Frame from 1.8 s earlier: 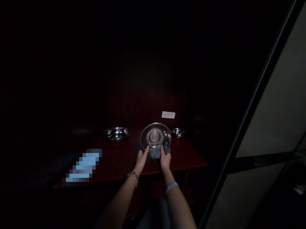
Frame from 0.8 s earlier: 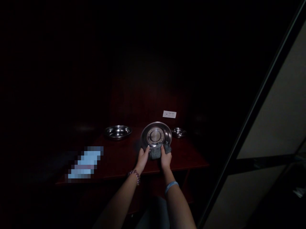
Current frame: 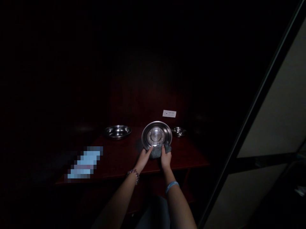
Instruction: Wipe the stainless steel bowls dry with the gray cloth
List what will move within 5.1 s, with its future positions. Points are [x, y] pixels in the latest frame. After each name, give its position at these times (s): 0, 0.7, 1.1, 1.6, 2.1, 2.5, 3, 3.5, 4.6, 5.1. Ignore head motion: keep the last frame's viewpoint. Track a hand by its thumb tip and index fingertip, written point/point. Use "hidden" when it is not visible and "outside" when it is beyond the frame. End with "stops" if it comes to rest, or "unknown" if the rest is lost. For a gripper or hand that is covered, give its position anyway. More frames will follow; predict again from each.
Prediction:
left hand: [153, 147]/[153, 144] [145, 143]/[147, 144] [151, 147]/[149, 142] [150, 146]/[149, 143] stops

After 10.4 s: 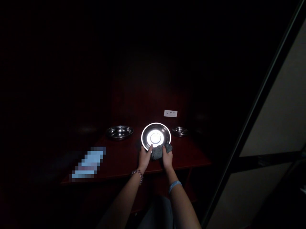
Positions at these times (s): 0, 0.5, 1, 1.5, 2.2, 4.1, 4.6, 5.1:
left hand: [152, 146]/[149, 143] [151, 147]/[150, 144] [145, 144]/[144, 143] [151, 146]/[147, 143] stops

